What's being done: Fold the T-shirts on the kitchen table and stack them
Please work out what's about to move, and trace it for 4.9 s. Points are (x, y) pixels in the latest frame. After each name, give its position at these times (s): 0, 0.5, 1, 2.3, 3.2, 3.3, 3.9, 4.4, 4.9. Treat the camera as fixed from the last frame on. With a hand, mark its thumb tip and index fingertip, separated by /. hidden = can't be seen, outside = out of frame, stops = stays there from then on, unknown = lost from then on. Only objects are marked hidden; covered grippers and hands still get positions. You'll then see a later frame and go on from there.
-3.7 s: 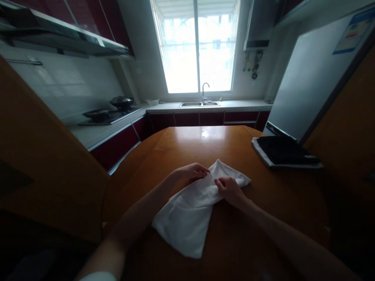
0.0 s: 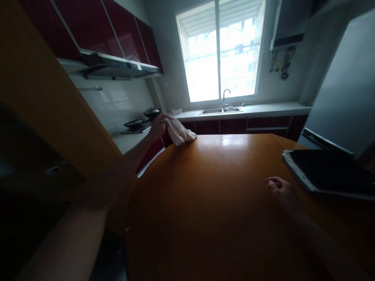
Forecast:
white T-shirt: (186, 152) (179, 161) (171, 200) stops
black T-shirt with yellow and white print: (329, 170) (329, 170) (343, 168) (221, 172) (177, 125) (172, 117) (177, 161) (180, 168) (180, 168)
plain black T-shirt: hidden hidden hidden (336, 173) (336, 173) (336, 173) (336, 173) (347, 170) (229, 228)
right hand: (269, 181)/(266, 181) (322, 176)/(323, 171) (299, 168)/(293, 170) (264, 180)/(263, 178) (257, 186)/(257, 191) (257, 186)/(257, 191) (287, 174)/(284, 172) (312, 173)/(309, 173) (247, 201)/(244, 197)

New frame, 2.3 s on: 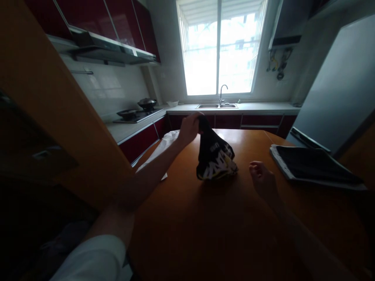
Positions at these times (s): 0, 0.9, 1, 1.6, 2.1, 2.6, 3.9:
black T-shirt with yellow and white print: (213, 156) (174, 114) (170, 106) (174, 146) (177, 150) stops
plain black T-shirt: (313, 164) (313, 164) (313, 164) (313, 164) (318, 161) (217, 206) (223, 173)
left hand: (200, 122)/(206, 120) (161, 69)/(166, 67) (157, 72)/(164, 70) (163, 162)/(162, 155) unknown
right hand: (250, 167)/(250, 166) (244, 173)/(244, 178) (244, 173)/(244, 178) (271, 165)/(269, 163) (291, 164)/(290, 164) (235, 187)/(233, 183) (263, 165)/(262, 166)

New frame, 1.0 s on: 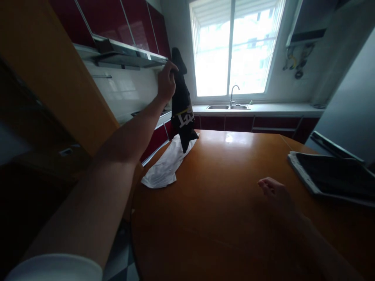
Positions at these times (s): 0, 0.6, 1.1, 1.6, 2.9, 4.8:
black T-shirt with yellow and white print: (182, 108) (186, 150) (189, 156) (189, 156) (189, 156) hidden
plain black T-shirt: (337, 176) (337, 176) (357, 175) (231, 219) (244, 187) hidden
white T-shirt: hidden (302, 165) (302, 165) (302, 165) (302, 165) (346, 174)
left hand: (170, 73)/(177, 71) (173, 164)/(172, 157) unknown
right hand: (260, 182)/(259, 187) (292, 175)/(289, 172) (317, 175)/(315, 176) (248, 196)/(246, 192) (286, 177)/(283, 177) (327, 173)/(321, 174)

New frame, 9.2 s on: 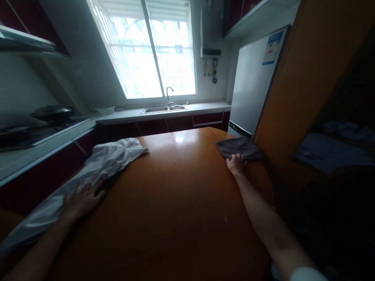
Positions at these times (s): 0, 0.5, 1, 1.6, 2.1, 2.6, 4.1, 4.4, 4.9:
dark gray T-shirt with lettering: (239, 149) (199, 204) (188, 207) (162, 164) (161, 180) (150, 202) (112, 161) (109, 164) (109, 164)
left hand: (107, 193)/(107, 177) (160, 180)/(162, 173) (175, 192)/(179, 194) (156, 132)/(155, 133) (158, 175)/(156, 167) (167, 189)/(174, 180) (116, 178)/(109, 171) (167, 182)/(165, 171) (170, 185)/(168, 176)
right hand: (230, 159)/(231, 157) (199, 177)/(200, 173) (201, 182)/(200, 182) (193, 132)/(193, 133) (211, 138)/(212, 140) (174, 187)/(174, 184) (192, 177)/(189, 175) (191, 171)/(191, 165) (185, 174)/(189, 166)

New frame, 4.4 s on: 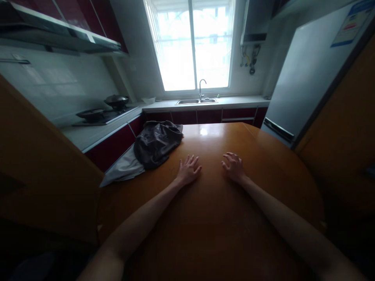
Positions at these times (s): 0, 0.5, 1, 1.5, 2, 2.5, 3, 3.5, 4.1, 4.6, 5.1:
dark gray T-shirt with lettering: (158, 142) (158, 142) (158, 141) (174, 149) (181, 152) (198, 149) (200, 151) (211, 146) (212, 146) (213, 156) (218, 153)
left hand: (199, 167)/(197, 157) (202, 170)/(199, 162) (169, 160)/(167, 155) (201, 160)/(202, 158) (172, 160)/(173, 155) (197, 163)/(202, 160) (191, 162)/(194, 159) (186, 159)/(188, 152) (193, 166)/(195, 162) (185, 159)/(188, 154) (187, 164)/(188, 166)
right hand: (222, 162)/(222, 156) (216, 164)/(219, 156) (216, 164)/(219, 158) (222, 158)/(223, 154) (205, 174)/(202, 172) (243, 154)/(240, 151) (209, 172)/(208, 169) (240, 153)/(237, 148) (242, 153)/(243, 153) (225, 158)/(222, 157) (234, 155)/(232, 157)

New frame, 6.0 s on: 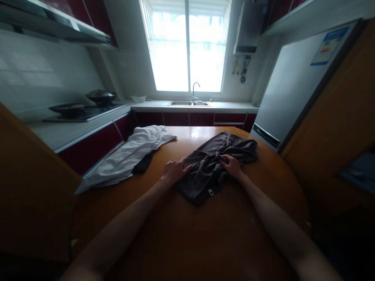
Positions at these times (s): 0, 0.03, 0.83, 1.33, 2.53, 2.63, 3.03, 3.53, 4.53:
dark gray T-shirt with lettering: (214, 162) (214, 162) (227, 170) (221, 171) (219, 191) (219, 190) (217, 188) (214, 179) (212, 176)
left hand: (191, 166)/(185, 161) (191, 166)/(185, 161) (187, 166)/(191, 161) (157, 154)/(159, 149) (188, 157)/(188, 154) (188, 148)/(188, 147) (197, 141)/(195, 142) (186, 130)/(187, 125) (192, 143)/(191, 140)
right hand: (220, 160)/(219, 158) (220, 160)/(219, 159) (293, 163)/(306, 157) (245, 164)/(241, 159) (260, 160)/(257, 159) (260, 153)/(258, 153) (249, 143)/(253, 143) (248, 129)/(252, 127) (229, 142)/(233, 139)

